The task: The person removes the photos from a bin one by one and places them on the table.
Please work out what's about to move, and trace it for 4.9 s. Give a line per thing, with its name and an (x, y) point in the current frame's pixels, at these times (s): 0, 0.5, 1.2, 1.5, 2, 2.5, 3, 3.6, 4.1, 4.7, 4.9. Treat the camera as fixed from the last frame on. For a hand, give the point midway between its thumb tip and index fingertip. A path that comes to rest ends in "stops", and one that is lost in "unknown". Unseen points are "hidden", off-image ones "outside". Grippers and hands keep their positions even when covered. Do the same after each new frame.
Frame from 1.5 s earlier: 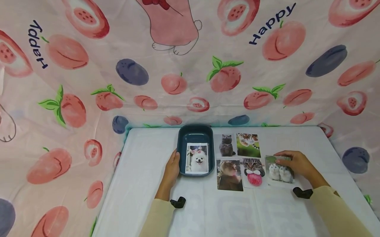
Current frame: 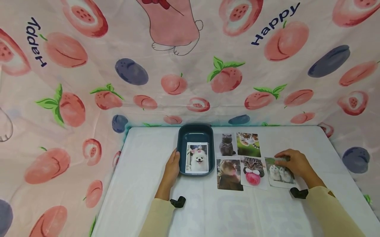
photo of white fluffy dog: (197, 157) (197, 157) (197, 157) (197, 158) (197, 158) (196, 157) (194, 156) (193, 156) (197, 154) (234, 145) (248, 147)
right hand: (274, 160) (263, 149) (203, 139) (193, 142) (192, 144) (192, 144) (193, 141) (192, 142) (197, 137) (235, 129) (247, 130)

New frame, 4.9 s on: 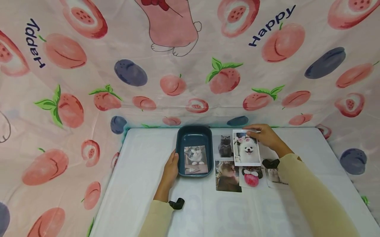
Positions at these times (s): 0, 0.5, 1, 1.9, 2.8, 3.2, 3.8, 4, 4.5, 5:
photo of white fluffy dog: (246, 147) (268, 143) (273, 141) (271, 143) stops
right hand: (245, 131) (267, 127) (272, 126) (268, 129) (249, 117) (213, 131) (190, 143) (189, 144) (189, 145) (191, 148)

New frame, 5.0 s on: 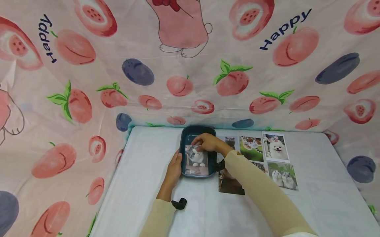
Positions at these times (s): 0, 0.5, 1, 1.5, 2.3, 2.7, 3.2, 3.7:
photo of gray and white cat on pink: (197, 160) (196, 157) (220, 153) (262, 157) (304, 166) stops
right hand: (195, 148) (197, 144) (219, 138) (260, 142) (304, 151) stops

